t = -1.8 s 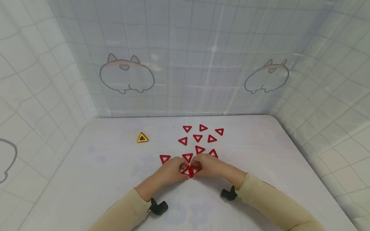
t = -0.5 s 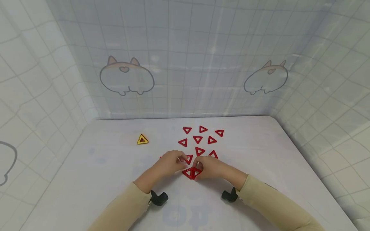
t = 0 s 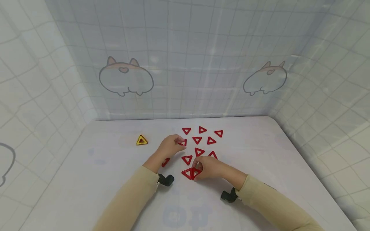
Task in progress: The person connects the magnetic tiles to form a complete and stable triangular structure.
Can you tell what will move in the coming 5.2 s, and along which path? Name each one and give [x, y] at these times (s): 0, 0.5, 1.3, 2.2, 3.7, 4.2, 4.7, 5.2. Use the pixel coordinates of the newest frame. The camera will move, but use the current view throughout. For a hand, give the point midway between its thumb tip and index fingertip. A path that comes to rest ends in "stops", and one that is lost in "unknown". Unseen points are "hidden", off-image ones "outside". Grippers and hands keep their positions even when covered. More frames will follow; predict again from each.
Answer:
red triangular magnetic tile: [183, 142] [183, 142] [181, 144] [177, 161] [179, 175] [181, 175] [182, 174] hidden
left hand: [179, 145] [180, 143] [178, 145] [175, 163] [175, 179] [177, 179] [177, 177] [178, 174]

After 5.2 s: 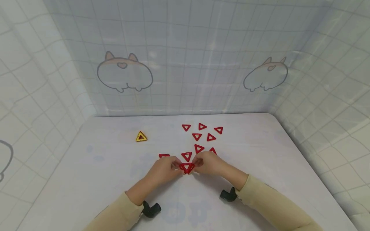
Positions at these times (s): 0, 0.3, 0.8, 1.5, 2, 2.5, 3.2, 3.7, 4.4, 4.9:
red triangular magnetic tile: [219, 130] [219, 130] [219, 130] [219, 130] [219, 130] [219, 130] [220, 130] [223, 134] [220, 145] [212, 153]
right hand: [187, 170] [187, 169] [186, 169] [190, 160] [206, 140] [215, 130] [214, 132] [216, 136] [212, 148] [204, 158]

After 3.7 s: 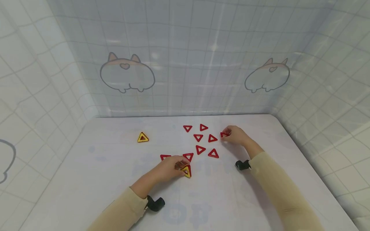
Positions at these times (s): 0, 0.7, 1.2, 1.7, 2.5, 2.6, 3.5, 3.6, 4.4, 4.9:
red triangular magnetic tile: [224, 135] [221, 146] [213, 154] [204, 163] [197, 167] [196, 167] [192, 168] [192, 168] hidden hidden
right hand: [218, 137] [213, 149] [206, 158] [196, 166] [188, 171] [188, 171] [187, 171] [187, 171] [190, 167] [200, 150]

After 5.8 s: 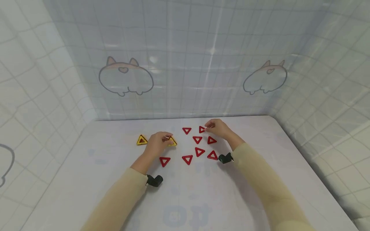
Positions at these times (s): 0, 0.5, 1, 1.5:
left hand: [167, 140] [164, 138] [164, 138] [170, 131]

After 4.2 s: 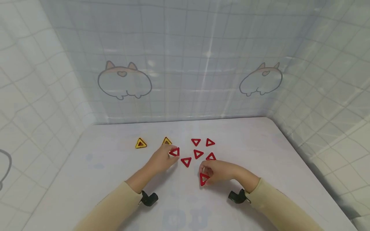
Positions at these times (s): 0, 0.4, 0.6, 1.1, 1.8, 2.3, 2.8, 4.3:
red triangular magnetic tile: [204, 179] [200, 177] [199, 177] [197, 177] [193, 177] [193, 177] [192, 175] [192, 174]
red and yellow triangular magnetic tile: [175, 152] [179, 170] [181, 174] [183, 177] stops
red triangular magnetic tile: [210, 142] [210, 142] [210, 142] [210, 142] [210, 142] [210, 142] [210, 142] [205, 161]
left hand: [172, 154] [177, 175] [179, 178] [181, 182] stops
right hand: [199, 181] [195, 179] [194, 179] [191, 179] [188, 179] [192, 172] [204, 146] [201, 163]

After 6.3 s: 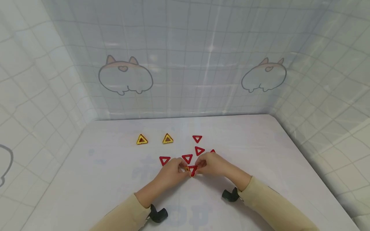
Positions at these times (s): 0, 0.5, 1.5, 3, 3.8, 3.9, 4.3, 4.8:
red triangular magnetic tile: [197, 139] [197, 139] [197, 139] [202, 149] [200, 167] [200, 167] [199, 168] [196, 169]
right hand: [190, 172] [190, 170] [195, 139] [196, 152] [193, 171] stops

